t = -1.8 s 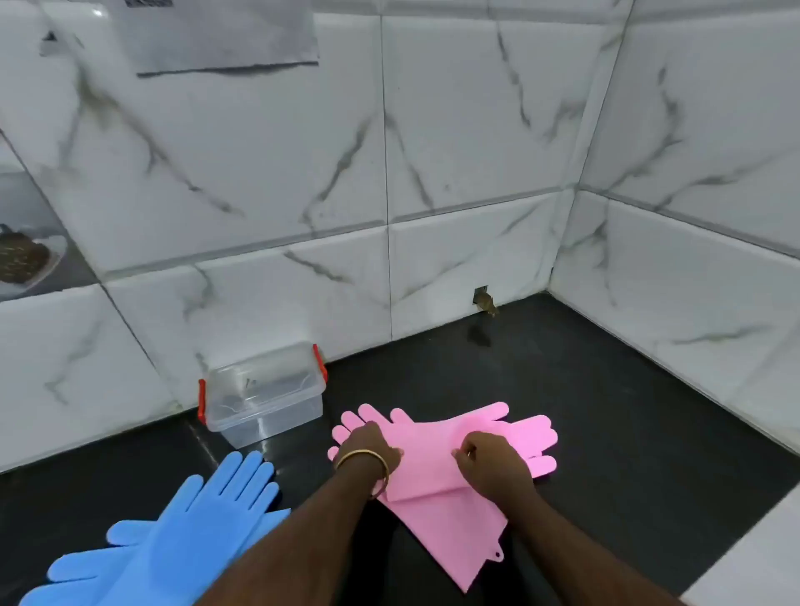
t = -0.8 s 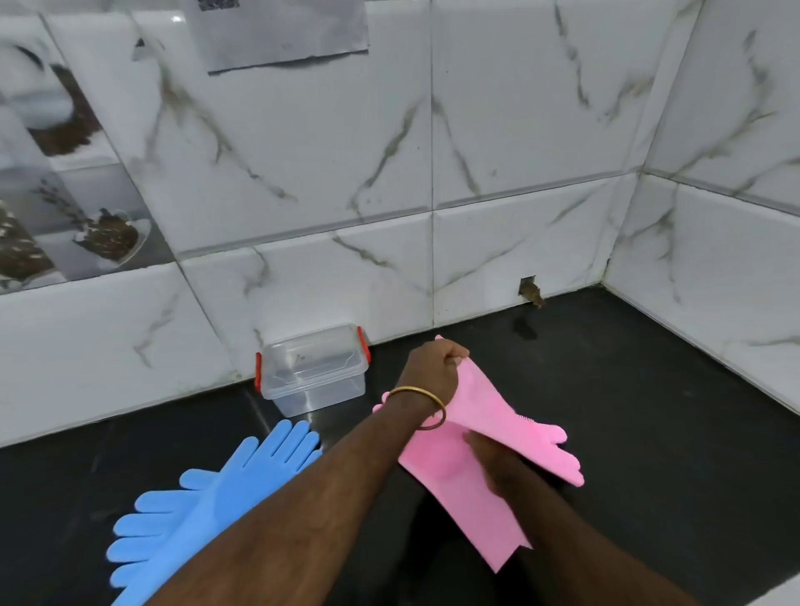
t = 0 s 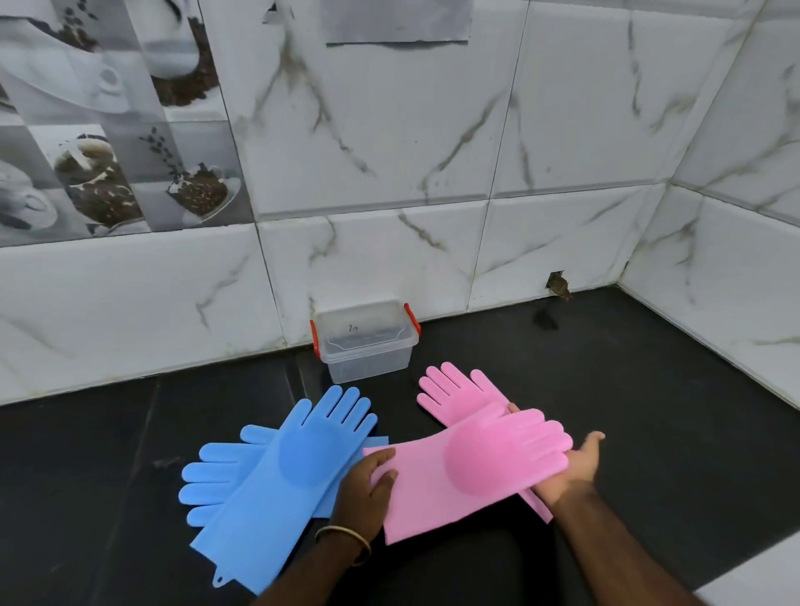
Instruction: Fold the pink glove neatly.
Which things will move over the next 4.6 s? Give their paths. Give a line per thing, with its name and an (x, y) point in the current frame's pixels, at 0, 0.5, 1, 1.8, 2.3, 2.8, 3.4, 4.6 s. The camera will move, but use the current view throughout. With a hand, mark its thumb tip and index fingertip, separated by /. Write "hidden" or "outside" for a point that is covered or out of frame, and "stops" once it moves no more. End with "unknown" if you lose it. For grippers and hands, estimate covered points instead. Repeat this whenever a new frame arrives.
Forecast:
pink rubber glove: (465, 470) (458, 480) (462, 477) (451, 490) (451, 490) (451, 490) (451, 490) hidden
pink rubber glove: (465, 400) (487, 412) (492, 408) (500, 318) (464, 316) (460, 319) (468, 441) (459, 477)
left hand: (393, 467)/(392, 447) (406, 496)/(386, 460) (412, 501)/(392, 461) (547, 295)/(527, 297) (441, 287)/(449, 274) (435, 284)/(447, 276) (405, 485)/(397, 446) (405, 524)/(369, 459)
right hand: (594, 414)/(520, 412) (563, 475)/(578, 477) (577, 443)/(573, 442) (478, 254)/(490, 258) (497, 296)/(486, 302) (433, 346)/(424, 333) (585, 401)/(543, 397) (569, 425)/(574, 415)

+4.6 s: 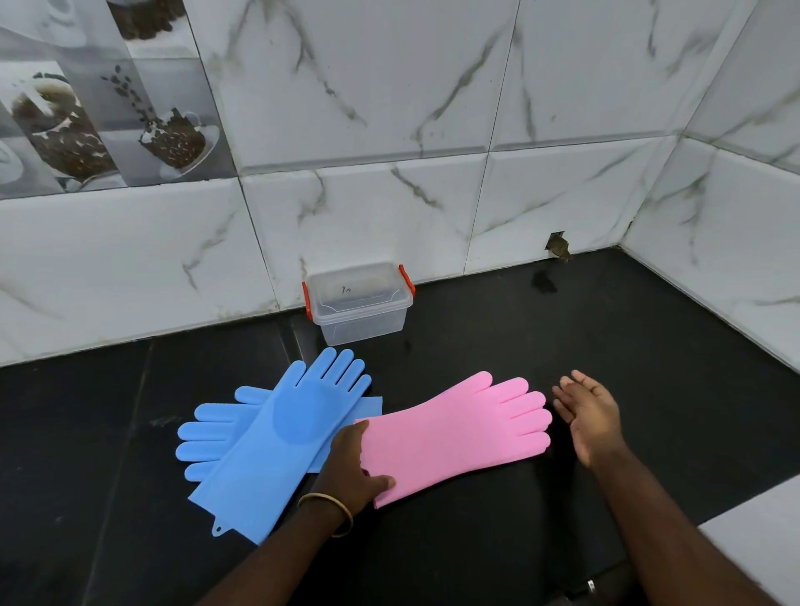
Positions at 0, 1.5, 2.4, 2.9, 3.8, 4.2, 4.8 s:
pink rubber glove: hidden (472, 431) (478, 425) (502, 390) (531, 330) (495, 335) (496, 359)
pink rubber glove: (452, 435) (512, 397) (511, 397) hidden hidden hidden hidden
left hand: (398, 478)/(363, 418) (471, 379)/(466, 381) (457, 419)/(428, 423) (493, 371)/(480, 357) (522, 340)/(518, 348) (499, 353)/(478, 348) (486, 364)/(476, 368)
right hand: (563, 385)/(568, 375) (500, 419)/(497, 415) (514, 431)/(508, 413) (528, 374)/(527, 391) (555, 319)/(543, 317) (533, 343)/(526, 335) (535, 361)/(530, 356)

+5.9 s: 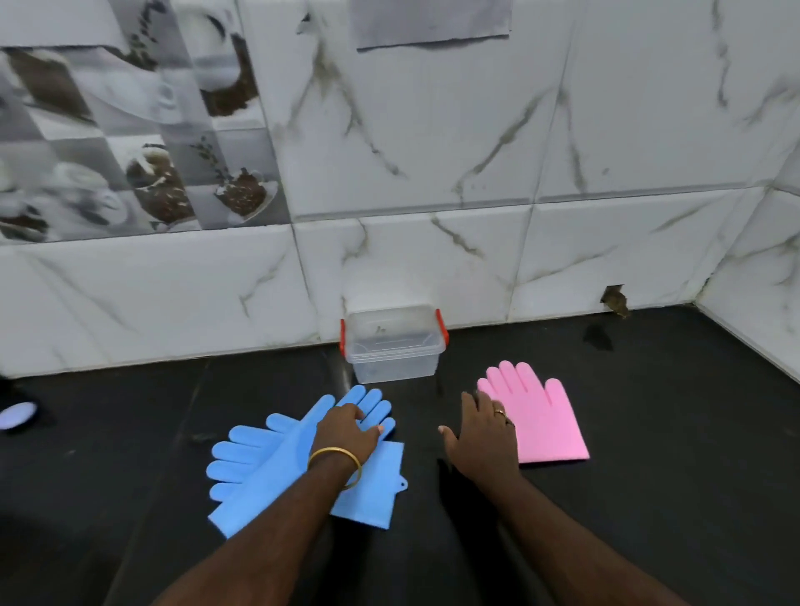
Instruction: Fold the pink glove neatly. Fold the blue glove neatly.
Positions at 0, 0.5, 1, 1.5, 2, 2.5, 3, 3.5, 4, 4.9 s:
blue rubber glove: (290, 462) (307, 476) (261, 436) (361, 398) (410, 441) (395, 471) (393, 477) (398, 478) (387, 495) (387, 495)
blue rubber glove: (362, 487) (348, 489) (293, 470) (228, 453) (228, 453) (228, 453) (228, 453) (245, 453) (240, 446) (248, 429)
left hand: (381, 424)/(365, 420) (277, 471)/(259, 460) (232, 412)/(229, 424) (384, 369)/(383, 358) (359, 444)/(380, 427) (350, 484)/(354, 456) (354, 481)/(355, 445) (366, 439)/(339, 424) (322, 407)/(334, 406) (293, 352)/(286, 358)
right hand: (443, 426)/(467, 395) (373, 460)/(389, 451) (322, 444)/(336, 426) (301, 442)/(304, 431) (458, 431)/(454, 403) (509, 428)/(482, 425) (492, 455)/(504, 446) (500, 468)/(520, 457) (476, 463)/(494, 446) (309, 501)/(320, 476)

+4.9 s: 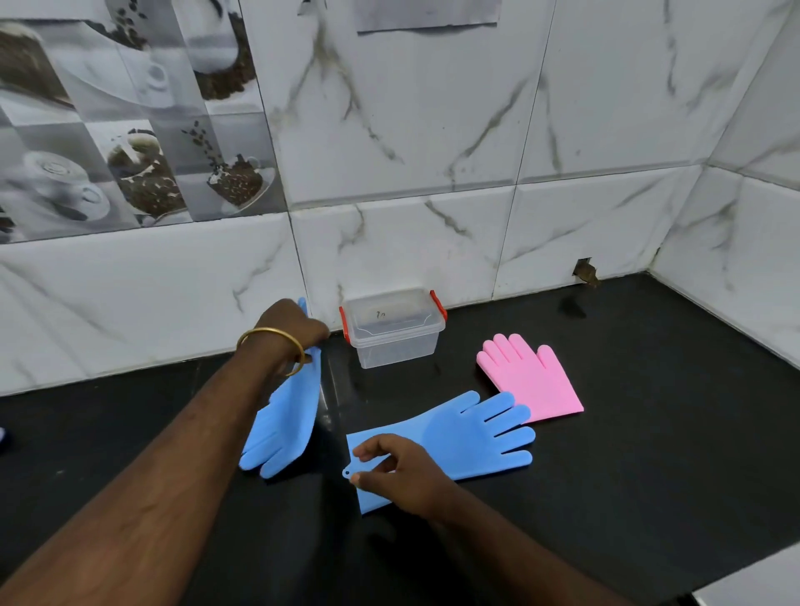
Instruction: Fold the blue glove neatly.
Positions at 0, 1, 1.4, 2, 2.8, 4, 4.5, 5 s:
blue rubber glove: (438, 445) (438, 445) (438, 445) (438, 445) hidden (467, 440) (473, 436) (467, 431)
blue rubber glove: (288, 412) (447, 336) (443, 388) (433, 438) (430, 445) (519, 413) (522, 398) (519, 397)
left hand: (312, 337)/(306, 344) (407, 316)/(383, 284) (386, 412)/(365, 368) (377, 483)/(358, 431) (381, 492)/(355, 438) (457, 403)/(450, 399) (468, 385)/(437, 393) (448, 438)/(431, 437)
right hand: (349, 476)/(354, 453) (467, 352)/(455, 343) (555, 352)/(515, 345) (514, 404)/(492, 398) (528, 414)/(539, 398) (444, 445)/(478, 395) (489, 435)/(484, 400) (492, 442)/(479, 418)

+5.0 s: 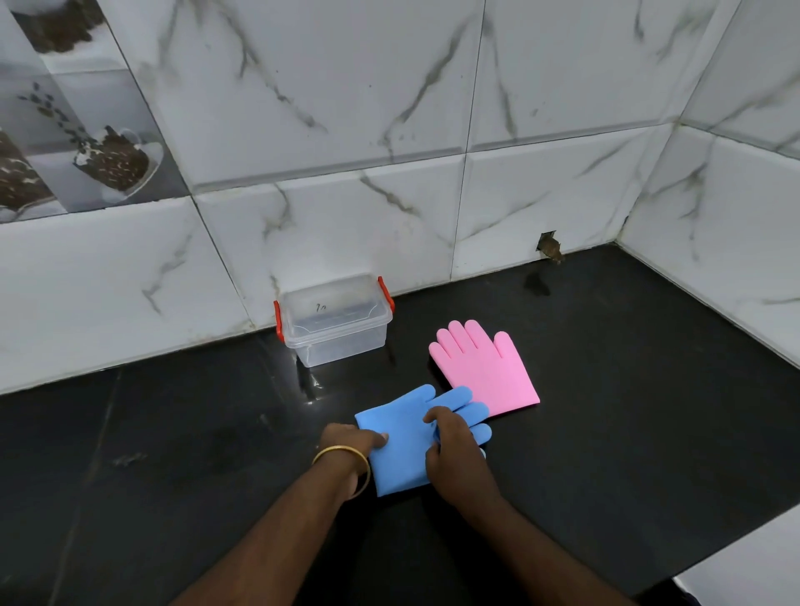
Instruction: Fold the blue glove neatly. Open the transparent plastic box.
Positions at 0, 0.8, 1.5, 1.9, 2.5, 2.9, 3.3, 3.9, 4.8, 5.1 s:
blue rubber glove: (410, 437) (389, 399) (365, 409) (294, 450) (216, 476) (223, 464) (226, 452) stops
transparent plastic box with red clips: (334, 319) (334, 319) (334, 319) (334, 319) (334, 319) (334, 319) (334, 319) (336, 314) (358, 402) (358, 409)
left hand: (391, 444)/(375, 442) (419, 371)/(418, 358) (350, 398)/(341, 414) (289, 451)/(293, 444) (208, 500)/(203, 486) (209, 487)/(196, 475) (248, 397)/(230, 391) (323, 306)/(286, 295) (346, 402)/(301, 377) (298, 389)/(292, 402)
right hand: (437, 447)/(423, 422) (435, 324)/(414, 369) (397, 389)/(401, 380) (346, 433)/(339, 422) (273, 482)/(275, 447) (272, 473)/(276, 435) (351, 358)/(360, 345) (346, 305)/(363, 279) (377, 399)/(401, 353) (336, 387)/(343, 342)

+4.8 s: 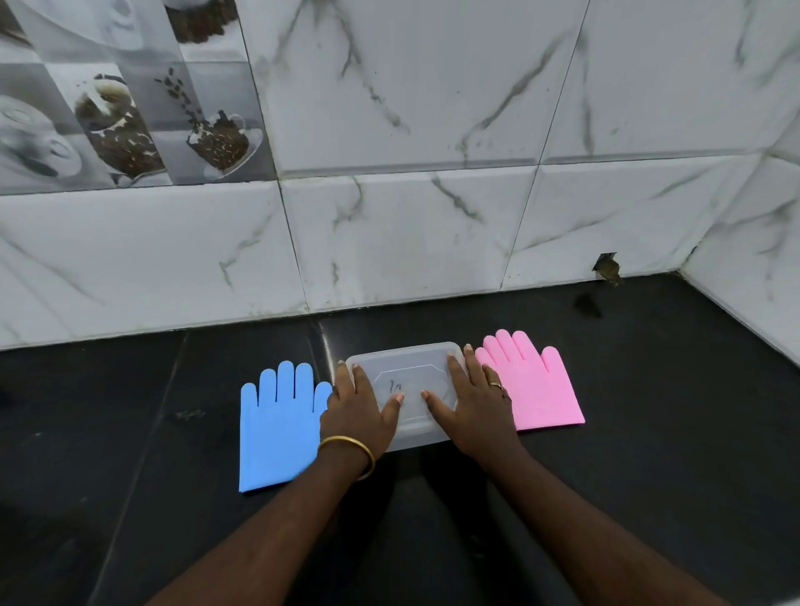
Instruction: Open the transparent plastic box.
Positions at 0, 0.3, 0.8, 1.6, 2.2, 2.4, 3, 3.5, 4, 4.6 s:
left hand: (397, 391)/(355, 361) (353, 372)/(343, 384) (346, 377)/(342, 384) (377, 367)/(358, 344) (454, 432)/(422, 342) (453, 431)/(422, 344) (452, 431)/(422, 342) (449, 397)/(402, 329) (338, 413)/(342, 414) (346, 417)/(350, 417)
right hand: (426, 392)/(452, 353) (391, 375)/(401, 334) (364, 391)/(364, 356) (377, 373)/(378, 340) (473, 362)/(471, 386) (475, 360)/(474, 380) (474, 373)/(461, 383) (488, 366)/(483, 376) (371, 453)/(328, 371) (366, 443)/(333, 385)

